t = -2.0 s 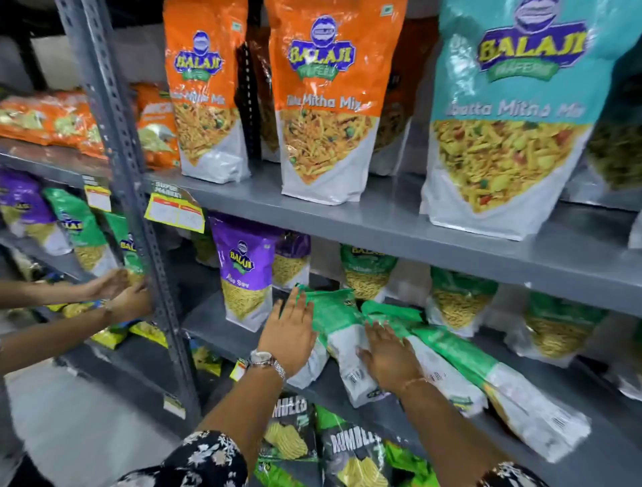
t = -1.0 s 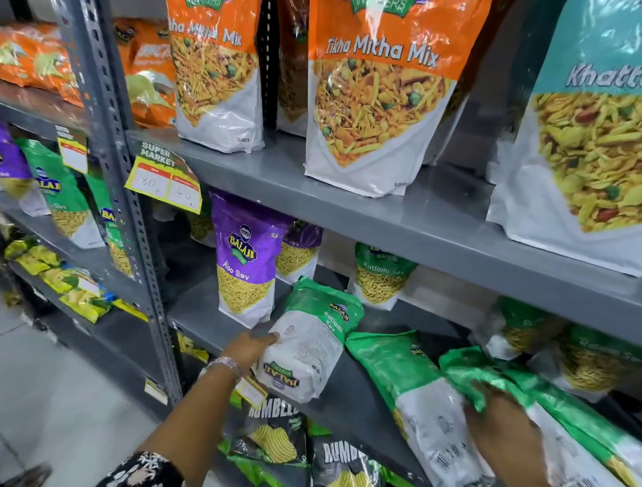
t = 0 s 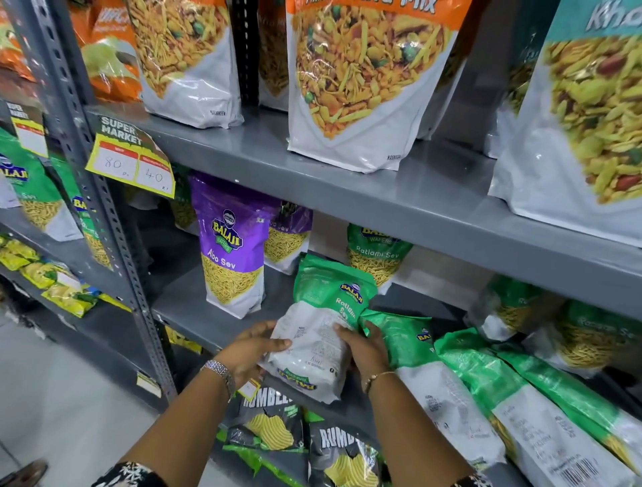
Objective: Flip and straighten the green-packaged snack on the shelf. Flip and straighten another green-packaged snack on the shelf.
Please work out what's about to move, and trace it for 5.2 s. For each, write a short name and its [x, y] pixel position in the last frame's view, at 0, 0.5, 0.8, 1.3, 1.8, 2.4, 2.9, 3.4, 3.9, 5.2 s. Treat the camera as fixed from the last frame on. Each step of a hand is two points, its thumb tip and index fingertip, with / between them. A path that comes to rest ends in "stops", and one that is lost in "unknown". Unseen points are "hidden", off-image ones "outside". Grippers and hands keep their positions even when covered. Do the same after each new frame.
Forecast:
green Balaji Ratlami Sev packet: [318, 327] [321, 287] [327, 288] [330, 288] [332, 307] [344, 300] [327, 291] [325, 289] [327, 289] [321, 291]
green Balaji Ratlami Sev packet: [433, 387] [433, 387] [433, 387] [433, 387] [433, 387] [433, 387] [433, 387] [433, 387] [433, 387] outside
green Balaji Ratlami Sev packet: [527, 414] [527, 414] [527, 414] [527, 414] [527, 414] [527, 414] [527, 414] [527, 414] [527, 414] outside
left hand: [293, 347]/[294, 329] [289, 332]/[283, 300] [291, 333]/[290, 304] [284, 322]/[291, 309] [288, 371]/[301, 351] [263, 366]/[278, 324] [278, 336]/[293, 312] [279, 311]/[286, 314] [277, 313]/[285, 317] [405, 410]/[412, 426]
right hand: [329, 325]/[349, 323] [333, 319]/[341, 292] [345, 332]/[352, 303] [350, 344]/[359, 338] [308, 374]/[346, 333] [342, 379]/[353, 342] [346, 343]/[344, 318] [353, 352]/[350, 345] [358, 354]/[356, 351] [578, 439]/[585, 402]

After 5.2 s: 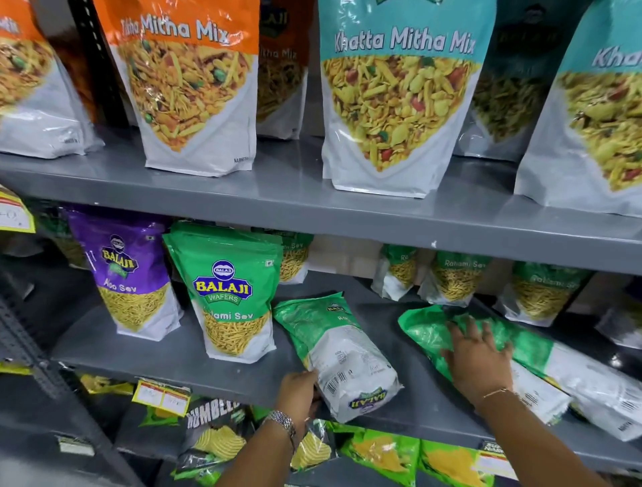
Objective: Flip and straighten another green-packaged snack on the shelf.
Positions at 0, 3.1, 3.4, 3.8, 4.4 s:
green Balaji Ratlami Sev packet: [336, 354] [348, 361] [337, 360] [352, 371] [387, 363]
left hand: [320, 373]/[327, 384] [330, 307]/[331, 295] [303, 367]/[306, 373] [344, 394]/[341, 402] [351, 367]/[365, 386]
right hand: [446, 351]/[449, 322] [354, 316]/[361, 314] [347, 362]/[366, 349] [338, 407]/[375, 358] [399, 397]/[396, 384]

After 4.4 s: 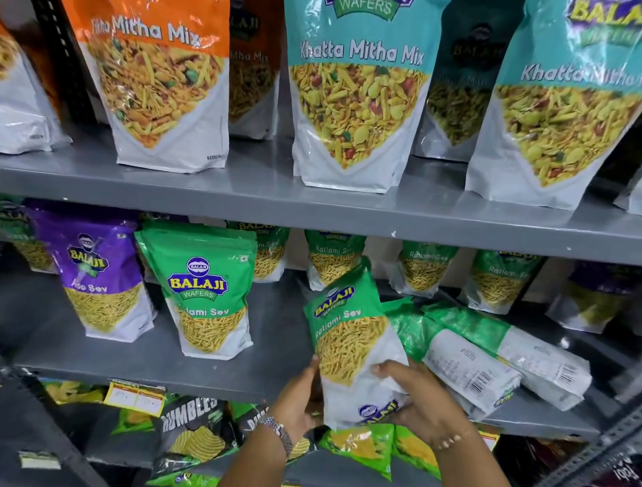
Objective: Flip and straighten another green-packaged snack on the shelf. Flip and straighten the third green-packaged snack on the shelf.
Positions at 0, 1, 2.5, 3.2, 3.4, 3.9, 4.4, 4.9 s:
green Balaji Ratlami Sev packet: [355, 346] [331, 297] [324, 301] stops
green Balaji Ratlami Sev packet: [449, 356] [449, 356] [449, 356] [447, 356] [451, 356] [447, 353] [456, 341] [443, 312]
green Balaji Ratlami Sev packet: [512, 349] [512, 349] [510, 342] [553, 366] [584, 371] [577, 373] stops
left hand: [324, 355]/[338, 374] [307, 341]/[306, 316] [432, 368]/[424, 375] [447, 358]/[432, 366] [448, 362]/[435, 366] [437, 344]/[429, 355] [420, 341]/[431, 352] [439, 332]/[411, 322]
right hand: [368, 379]/[365, 368] [332, 362]/[352, 322] [537, 386]/[541, 353] [567, 438]/[570, 419] [566, 399]/[563, 388] [441, 381]/[459, 344] [459, 347]/[464, 344] [465, 349]/[447, 327]

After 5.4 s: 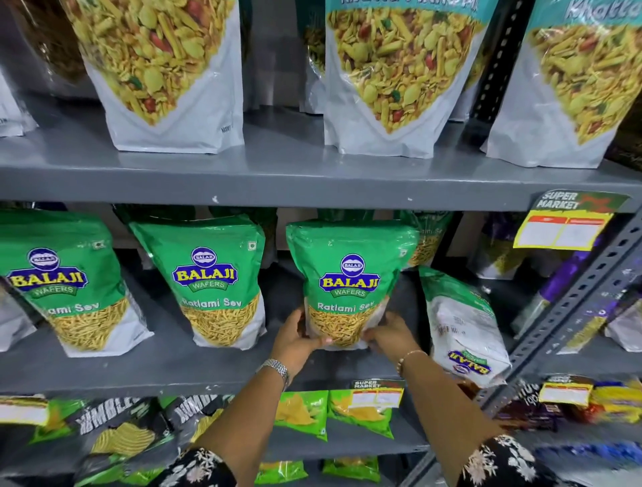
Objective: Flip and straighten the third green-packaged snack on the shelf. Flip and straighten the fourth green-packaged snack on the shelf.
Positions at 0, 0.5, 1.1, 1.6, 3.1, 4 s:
green Balaji Ratlami Sev packet: [463, 326] [463, 326] [463, 326] [459, 324] [455, 295] [453, 282]
left hand: [332, 339]/[320, 310] [320, 320]/[317, 299] [325, 321]/[317, 301] [370, 359]/[364, 359] [443, 331]/[429, 321] [432, 326]/[411, 306]
right hand: [363, 341]/[367, 323] [358, 331]/[367, 312] [360, 328]/[368, 317] [462, 322]/[484, 312] [478, 320]/[462, 311] [448, 334]/[461, 309]

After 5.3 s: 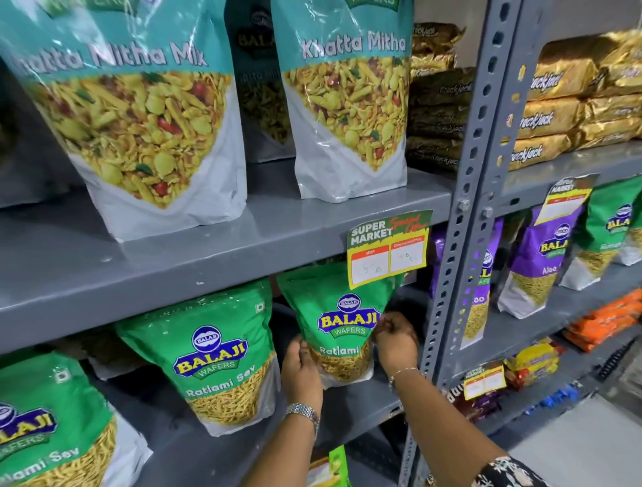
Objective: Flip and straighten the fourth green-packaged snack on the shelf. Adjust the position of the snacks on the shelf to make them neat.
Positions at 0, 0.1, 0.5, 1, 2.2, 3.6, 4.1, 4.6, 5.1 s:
green Balaji Ratlami Sev packet: [50, 427] [50, 427] [50, 427] [50, 427] [50, 427] [50, 427] [57, 419] [63, 415] [65, 413]
green Balaji Ratlami Sev packet: [341, 323] [344, 323] [344, 324] [344, 315] [352, 310] stops
left hand: [303, 344]/[305, 334] [302, 345]/[306, 333] [299, 342]/[305, 335] [295, 333]/[305, 336] [253, 457]/[258, 437] [177, 459]/[174, 429] outside/[29, 472] outside/[31, 455] outside
right hand: [382, 335]/[375, 323] [380, 334]/[370, 325] [374, 339]/[364, 322] [393, 323]/[383, 318] [328, 410]/[327, 399] [299, 411]/[288, 411] outside/[136, 428] outside/[135, 426] outside

